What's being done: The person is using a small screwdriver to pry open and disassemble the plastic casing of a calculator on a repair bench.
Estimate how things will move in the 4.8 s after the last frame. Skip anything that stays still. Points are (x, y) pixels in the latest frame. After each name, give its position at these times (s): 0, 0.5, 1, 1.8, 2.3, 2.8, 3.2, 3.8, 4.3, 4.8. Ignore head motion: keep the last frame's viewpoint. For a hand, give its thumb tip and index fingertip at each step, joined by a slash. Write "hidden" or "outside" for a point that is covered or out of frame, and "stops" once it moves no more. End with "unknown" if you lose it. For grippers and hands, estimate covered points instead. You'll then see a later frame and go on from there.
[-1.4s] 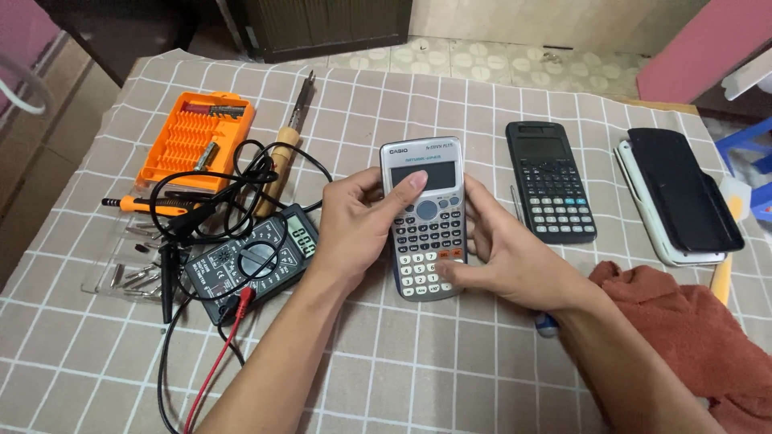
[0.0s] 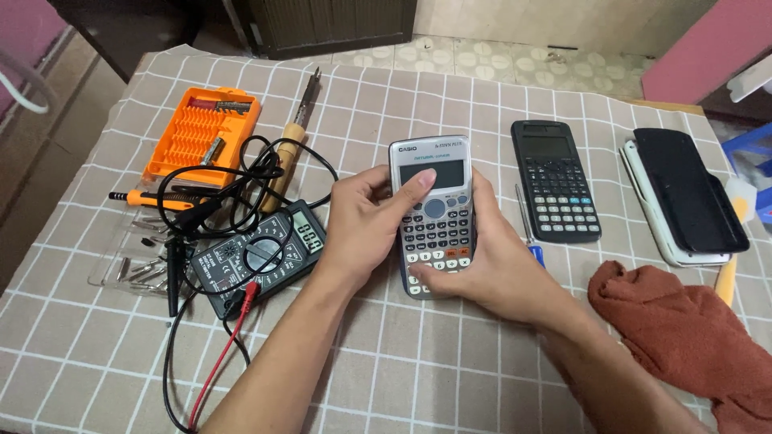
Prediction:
silver Casio calculator with navy back: (433, 217) (432, 217) (433, 219) (435, 217) (435, 218) (434, 217) (436, 217) (442, 230) (432, 224) (437, 225)
left hand: (430, 176)/(434, 171) (429, 176)/(430, 171) (429, 177)/(431, 172) (432, 178)/(433, 174) (432, 177)/(433, 173) (428, 177)/(430, 175) (432, 176)/(433, 171) (459, 183)/(452, 191) (444, 175)/(440, 182) (446, 177)/(443, 184)
right hand: (415, 269)/(442, 166) (434, 280)/(435, 173) (442, 280)/(437, 171) (417, 279)/(443, 160) (435, 270)/(437, 164) (438, 251)/(437, 164) (417, 258)/(441, 167) (473, 187)/(458, 208) (443, 273)/(439, 193) (459, 270)/(439, 179)

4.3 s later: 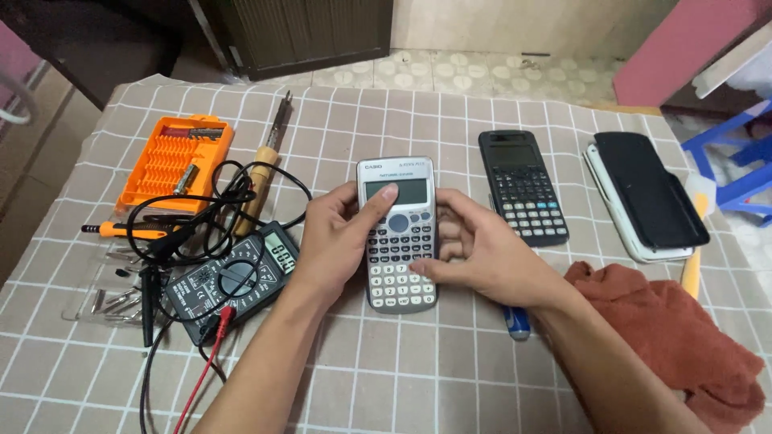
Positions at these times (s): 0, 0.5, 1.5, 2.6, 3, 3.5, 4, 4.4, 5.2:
silver Casio calculator with navy back: (399, 234) (403, 235) (399, 233) (411, 243) (409, 244) (427, 231) stops
left hand: (405, 186)/(405, 193) (408, 188)/(407, 194) (399, 185)/(400, 193) (412, 194)/(411, 202) (410, 198)/(414, 206) (412, 231)/(420, 187) (410, 229)/(416, 194) (401, 226)/(414, 191) (403, 228)/(411, 183)
right hand: (413, 281)/(405, 203) (425, 277)/(402, 190) (435, 306)/(416, 182) (428, 223)/(420, 216) (441, 218)/(426, 218) (461, 204)/(444, 200) (450, 210)/(436, 213) (459, 209)/(443, 214) (457, 206)/(439, 211)

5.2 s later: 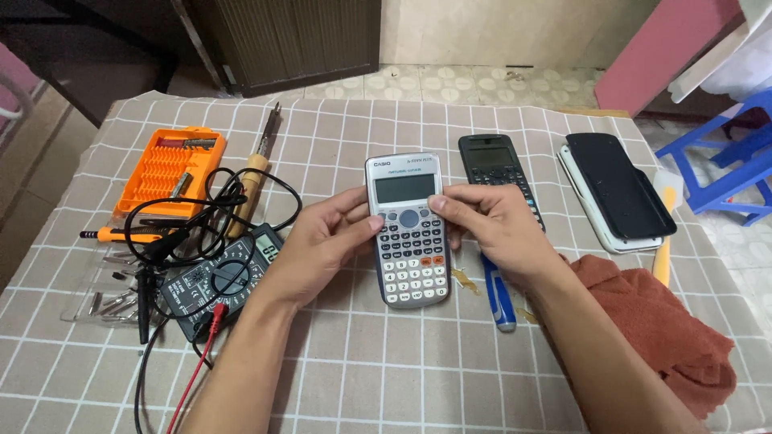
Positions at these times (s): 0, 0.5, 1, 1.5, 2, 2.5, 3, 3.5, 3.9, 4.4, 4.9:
left hand: (386, 221)/(394, 181) (391, 224)/(393, 190) (379, 207)/(393, 187) (379, 206)/(392, 181) (392, 219)/(392, 179) (391, 220)/(391, 181) (382, 215)/(391, 183) (379, 219)/(390, 183) (383, 224)/(393, 182) (384, 217)/(390, 186) (394, 196)/(360, 172)
right hand: (437, 201)/(421, 207) (432, 204)/(418, 213) (435, 200)/(420, 212) (431, 205)/(418, 218) (425, 216)/(417, 214) (424, 219)/(418, 213) (431, 215)/(427, 214) (430, 216)/(426, 219) (430, 217)/(423, 216) (433, 199)/(417, 221) (435, 206)/(429, 206)

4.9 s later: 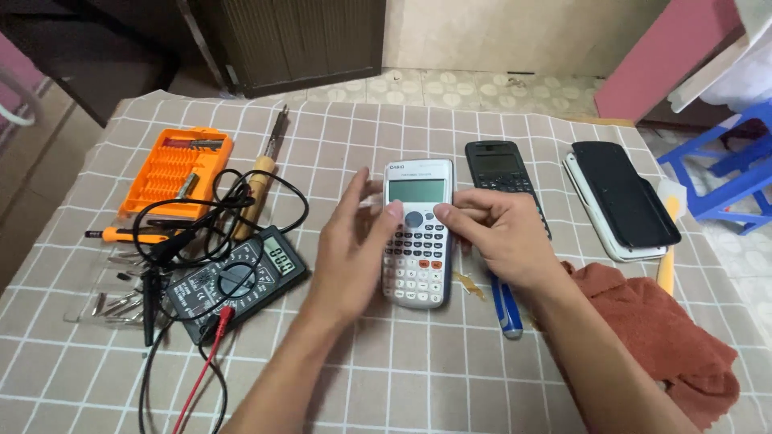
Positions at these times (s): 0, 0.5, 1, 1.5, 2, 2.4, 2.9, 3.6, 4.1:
silver Casio calculator with navy back: (417, 233) (415, 235) (408, 234) (398, 223) (420, 235) (417, 230) (411, 220) (408, 215) (415, 222)
left hand: (408, 203)/(371, 177) (419, 211)/(414, 202) (410, 206)/(408, 191) (401, 203)/(399, 184) (424, 214)/(424, 203) (424, 208)/(426, 197) (417, 196)/(423, 191) (414, 190)/(415, 187) (422, 197)/(423, 186)
right hand: (445, 212)/(439, 211) (422, 212)/(405, 215) (434, 202)/(423, 202) (636, 188)/(635, 187) (637, 225)/(635, 229) (640, 224)/(644, 218) (642, 204)/(646, 208) (464, 166)/(460, 164) (461, 173)/(460, 169)

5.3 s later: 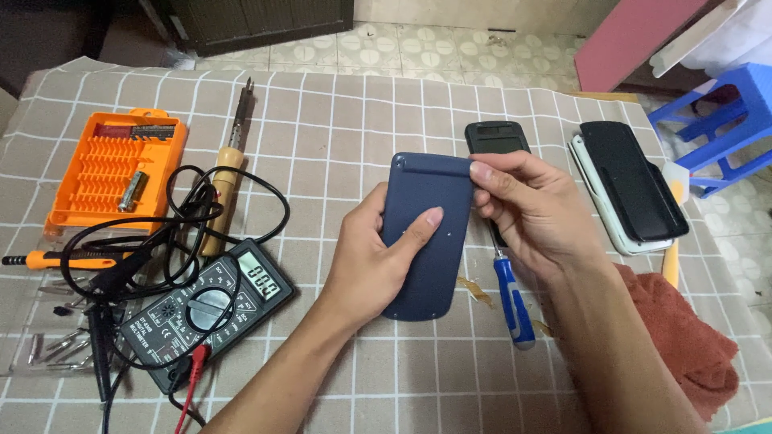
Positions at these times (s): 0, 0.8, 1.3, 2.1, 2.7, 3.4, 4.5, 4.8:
silver Casio calculator with navy back: (426, 236) (425, 239) (425, 243) (427, 243) (428, 247) (406, 237) (410, 252) (411, 253)
blue-handled screwdriver: (502, 263) (502, 263) (502, 263) (502, 263) (502, 263) (502, 263) (587, 232) (583, 230)
left hand: (436, 203)/(429, 201) (439, 207)/(432, 207) (444, 211)/(436, 211) (446, 210)/(437, 213) (442, 205)/(437, 214) (414, 201)/(411, 188) (428, 218)/(419, 189) (429, 221)/(420, 192)
right hand: (482, 171)/(477, 159) (486, 175)/(479, 162) (488, 177)/(480, 161) (491, 180)/(484, 164) (485, 172)/(479, 161) (499, 315)/(529, 276) (637, 273)/(637, 229) (629, 267)/(630, 227)

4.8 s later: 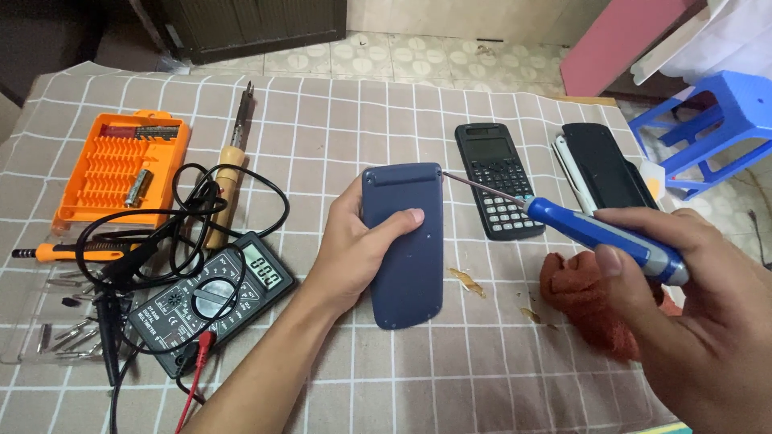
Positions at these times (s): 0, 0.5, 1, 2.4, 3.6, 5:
silver Casio calculator with navy back: (404, 245) (407, 249) (413, 257) (407, 253) (411, 258) (408, 262)
blue-handled screwdriver: (563, 221) (563, 225) (585, 226) (573, 190) (577, 202) (550, 198)
left hand: (421, 213)/(412, 188) (424, 217)/(415, 193) (433, 224)/(420, 225) (425, 217)/(413, 217) (427, 223)/(422, 202) (428, 221)/(422, 200)
right hand: (603, 250)/(603, 214) (604, 251)/(604, 217) (628, 234)/(630, 212) (606, 188)/(621, 183) (590, 201)/(604, 183) (559, 210)/(580, 185)

